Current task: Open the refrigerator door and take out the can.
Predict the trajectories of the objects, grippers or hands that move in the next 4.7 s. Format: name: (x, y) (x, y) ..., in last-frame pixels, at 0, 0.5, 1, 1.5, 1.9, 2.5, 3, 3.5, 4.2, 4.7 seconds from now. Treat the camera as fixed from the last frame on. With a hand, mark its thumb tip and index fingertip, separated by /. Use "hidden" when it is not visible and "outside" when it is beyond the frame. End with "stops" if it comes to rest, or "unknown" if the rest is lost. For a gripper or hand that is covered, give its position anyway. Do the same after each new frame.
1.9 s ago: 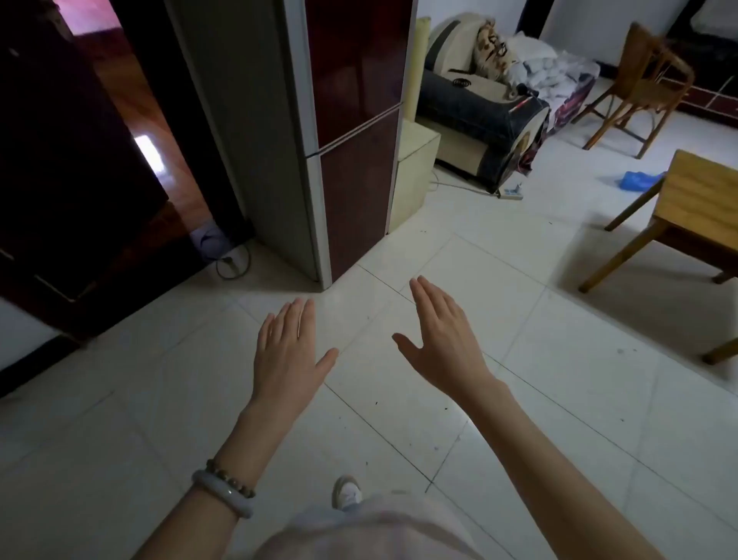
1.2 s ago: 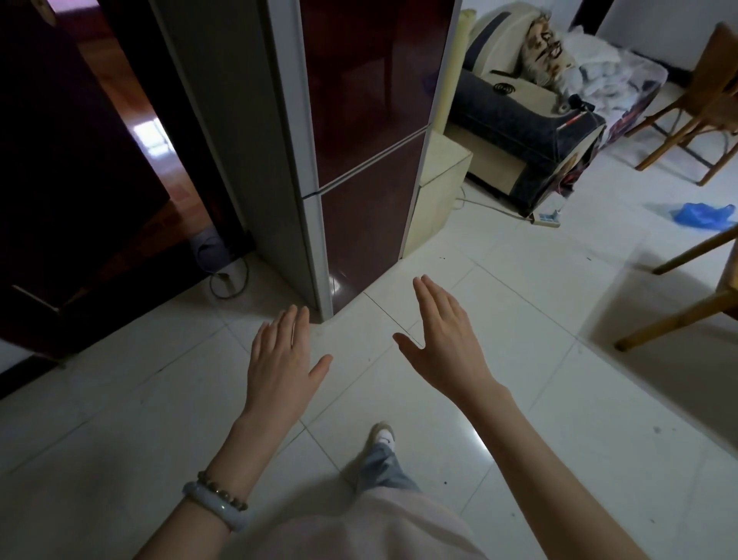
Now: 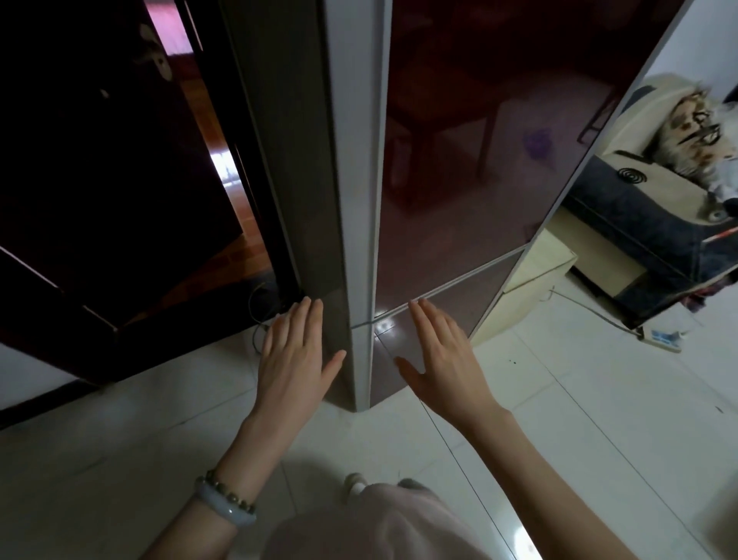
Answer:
dark red upper refrigerator door: (490, 133) (490, 133) (533, 9) (539, 14) (591, 50) outside outside outside outside outside
left hand: (339, 354)/(311, 305) (345, 265)/(312, 214) (368, 173)/(333, 152) (355, 173)/(337, 152) (419, 233)/(399, 207) (681, 410)/(700, 316) outside outside outside outside
right hand: (395, 363)/(413, 304) (383, 281)/(392, 216) (379, 182)/(384, 99) (396, 187)/(385, 102) (442, 245)/(455, 148) (667, 408)/outside outside outside outside outside

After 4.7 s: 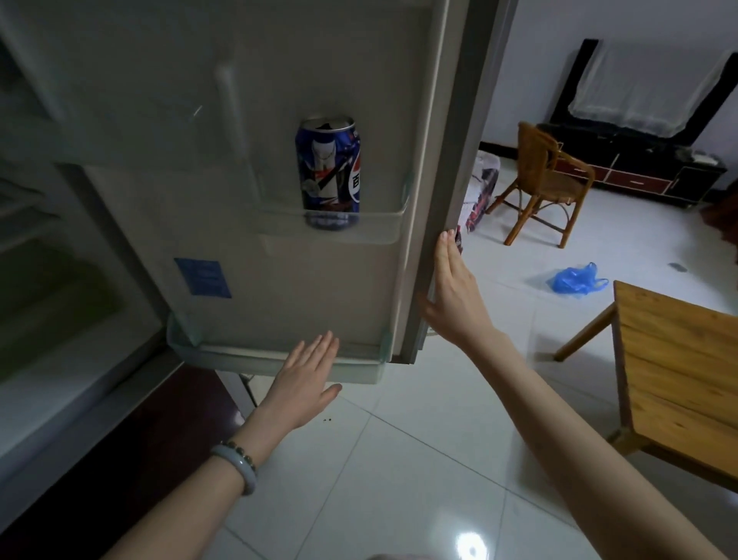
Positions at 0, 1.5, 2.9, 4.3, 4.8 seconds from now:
dark red upper refrigerator door: (271, 173) (270, 146) (296, 92) stops
blue Pepsi can: (330, 173) (330, 173) (330, 173) (376, 61) (411, 146)
left hand: (343, 380)/(336, 335) (360, 320)/(350, 284) (336, 208)/(333, 203) (379, 81)/(343, 43) (426, 163)/(380, 123)
right hand: (425, 290)/(445, 232) (407, 250)/(406, 202) (403, 183)/(387, 176) (378, 84)/(364, 40) (425, 159)/(404, 114)

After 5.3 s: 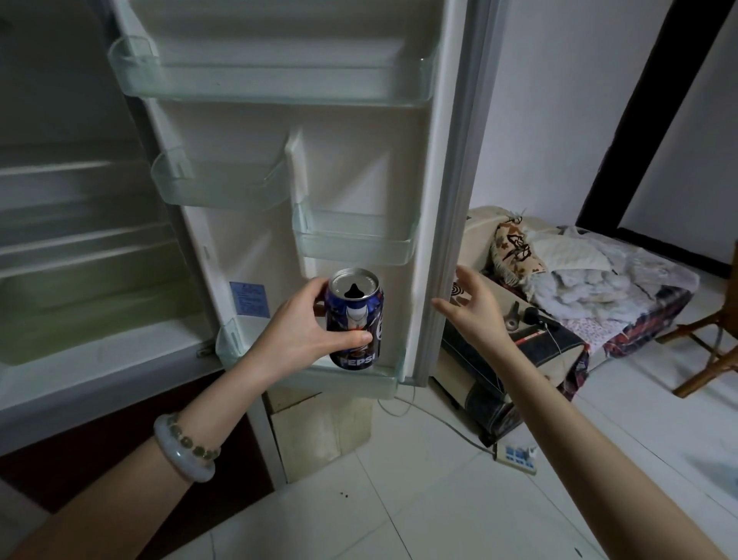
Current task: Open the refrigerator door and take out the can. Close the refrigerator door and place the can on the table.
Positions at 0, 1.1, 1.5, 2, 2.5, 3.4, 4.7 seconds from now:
dark red upper refrigerator door: (311, 185) (320, 211) (330, 232) (298, 306) (160, 364) outside outside
blue Pepsi can: (354, 319) (343, 331) (324, 367) (201, 506) outside outside outside
left hand: (372, 339)/(350, 289) (361, 350)/(335, 300) (343, 391)/(317, 334) outside/(200, 452) outside outside outside
right hand: (431, 299)/(452, 265) (439, 285)/(457, 254) (446, 317)/(452, 288) (404, 387)/(407, 371) (225, 533)/(232, 459) outside outside

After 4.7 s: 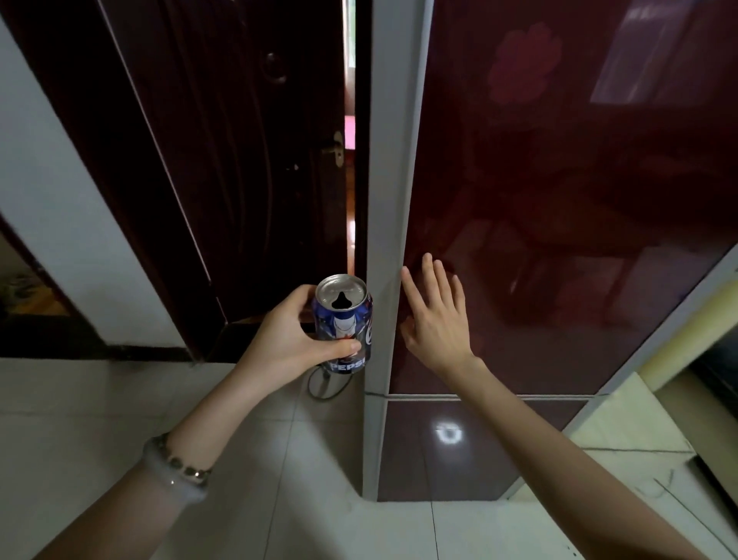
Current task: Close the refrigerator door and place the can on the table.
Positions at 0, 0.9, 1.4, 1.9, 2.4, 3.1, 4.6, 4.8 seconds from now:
dark red upper refrigerator door: (553, 196) (566, 337) stops
blue Pepsi can: (343, 322) (560, 428) outside hidden hidden hidden hidden hidden
left hand: (358, 348)/(341, 295) (567, 480)/(578, 407) outside unknown
right hand: (413, 324)/(409, 271) (559, 472)/(600, 412) outside unknown

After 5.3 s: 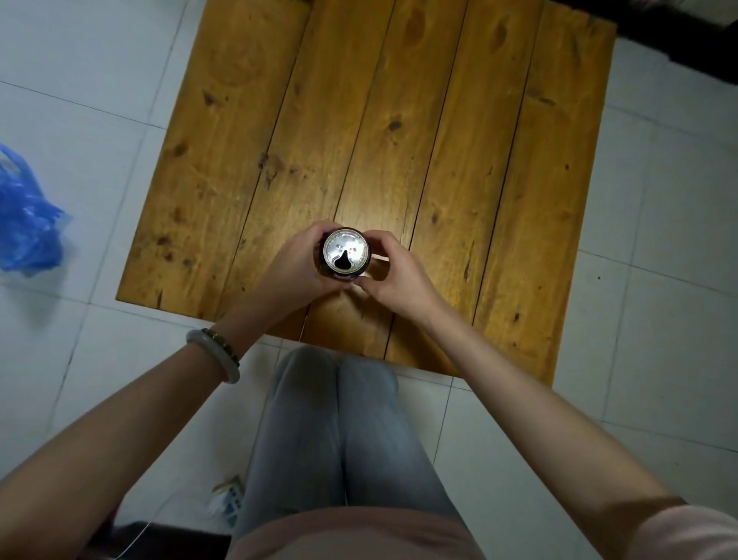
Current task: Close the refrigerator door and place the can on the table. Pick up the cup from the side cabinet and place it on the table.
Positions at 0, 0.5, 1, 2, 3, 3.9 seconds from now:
left hand: (351, 287)/(344, 233) (357, 291)/(344, 231) (268, 298)/(226, 201) outside outside outside
right hand: (353, 278)/(361, 239) (358, 281)/(363, 237) (375, 289)/(374, 184) outside outside outside

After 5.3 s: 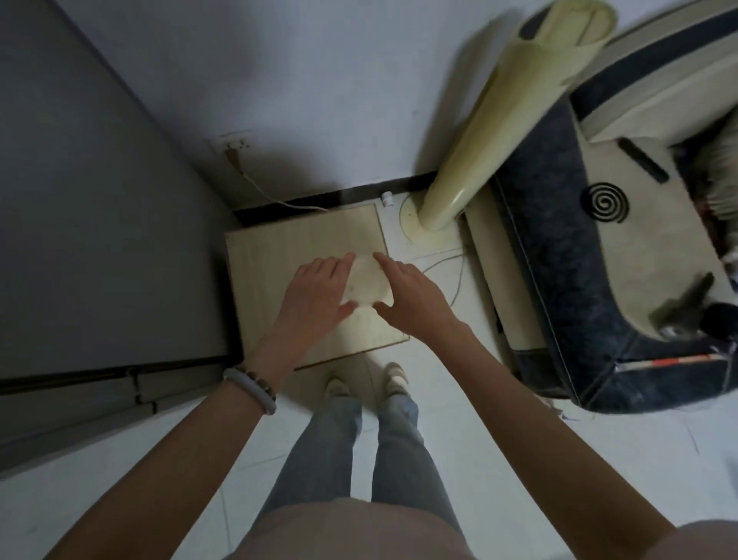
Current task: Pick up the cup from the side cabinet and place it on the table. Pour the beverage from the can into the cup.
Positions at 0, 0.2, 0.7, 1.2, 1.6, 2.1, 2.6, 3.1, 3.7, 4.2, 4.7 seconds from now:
clear plastic cup: (366, 281) (410, 306) (592, 540) outside outside outside outside outside outside outside outside
left hand: (350, 313)/(344, 262) (391, 349)/(396, 287) outside/(643, 552) outside outside outside outside outside outside outside outside
right hand: (371, 302)/(375, 249) (421, 339)/(437, 280) outside outside outside outside outside outside outside outside outside

